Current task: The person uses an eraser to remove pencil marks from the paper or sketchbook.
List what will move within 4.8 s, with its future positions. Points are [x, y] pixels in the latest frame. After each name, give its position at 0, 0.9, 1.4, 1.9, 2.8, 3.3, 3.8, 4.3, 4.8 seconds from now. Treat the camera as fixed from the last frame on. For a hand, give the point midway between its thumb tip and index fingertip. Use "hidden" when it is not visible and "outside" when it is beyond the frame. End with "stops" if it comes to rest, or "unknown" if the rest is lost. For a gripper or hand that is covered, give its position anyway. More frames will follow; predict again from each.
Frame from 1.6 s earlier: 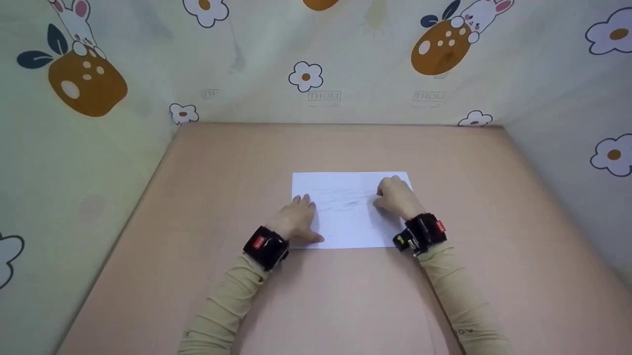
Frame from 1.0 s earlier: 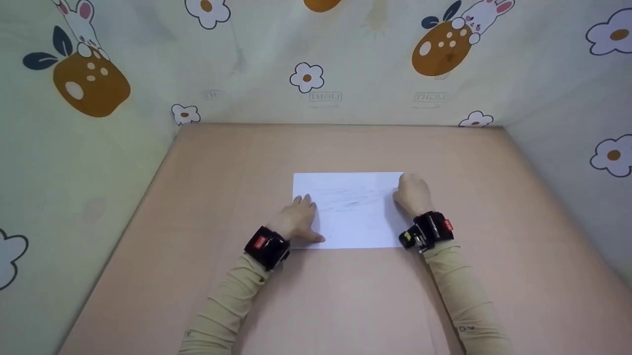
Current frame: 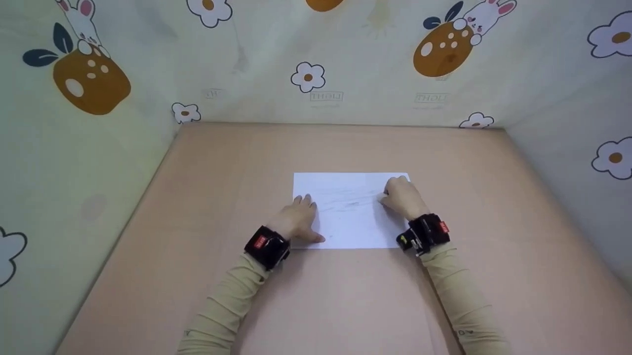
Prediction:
small eraser: [383, 196] [371, 200] [371, 200] [380, 198] [380, 192] [367, 200] [366, 201] stops
right hand: [382, 201] [375, 206] [373, 203] [379, 203] [377, 199] [369, 204] [368, 204] [364, 206] [368, 201]

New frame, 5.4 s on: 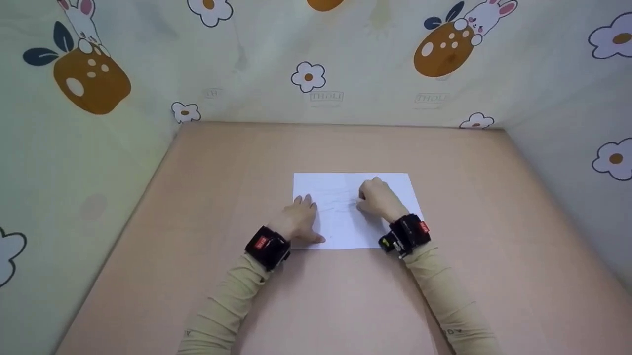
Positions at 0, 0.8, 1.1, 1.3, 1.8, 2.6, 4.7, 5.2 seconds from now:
small eraser: [360, 201] [364, 199] [346, 208] [359, 202] [359, 204] hidden [345, 205] [340, 208]
right hand: [362, 205] [361, 204] [347, 214] [356, 207] [356, 209] [355, 205] [345, 209] [341, 215]

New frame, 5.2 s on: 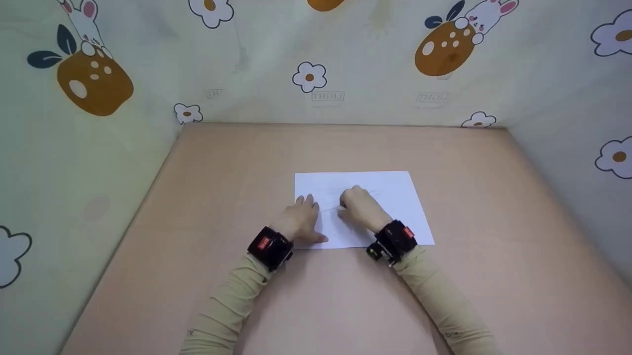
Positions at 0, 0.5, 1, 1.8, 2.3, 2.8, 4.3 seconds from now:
right hand: [342, 214] [344, 217] [381, 195] [344, 206] [351, 202] [361, 199] unknown

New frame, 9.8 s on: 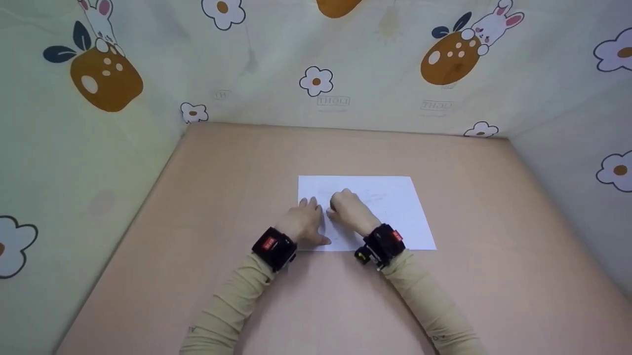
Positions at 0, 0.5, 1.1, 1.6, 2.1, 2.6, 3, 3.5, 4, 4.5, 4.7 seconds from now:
small eraser: [331, 209] [331, 207] [335, 207] [331, 208] [330, 208] [328, 207] [324, 209] [325, 208] [327, 208] [328, 211] [344, 203]

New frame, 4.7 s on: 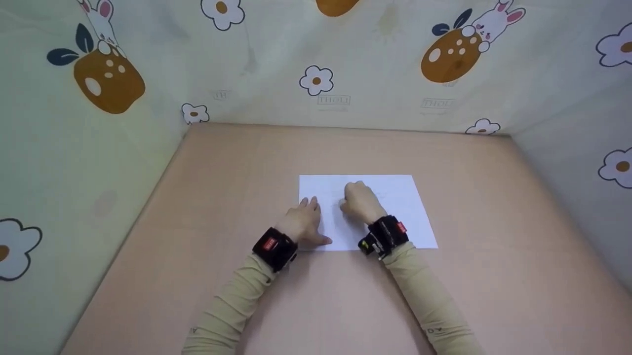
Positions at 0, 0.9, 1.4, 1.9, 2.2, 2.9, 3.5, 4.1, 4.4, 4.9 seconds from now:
small eraser: [345, 202] [364, 198] [350, 201] [349, 204] [368, 198] [356, 208] [357, 209] [358, 211] [385, 187] [376, 196]
right hand: [342, 209] [363, 202] [351, 205] [349, 211] [366, 204] [359, 212] unknown

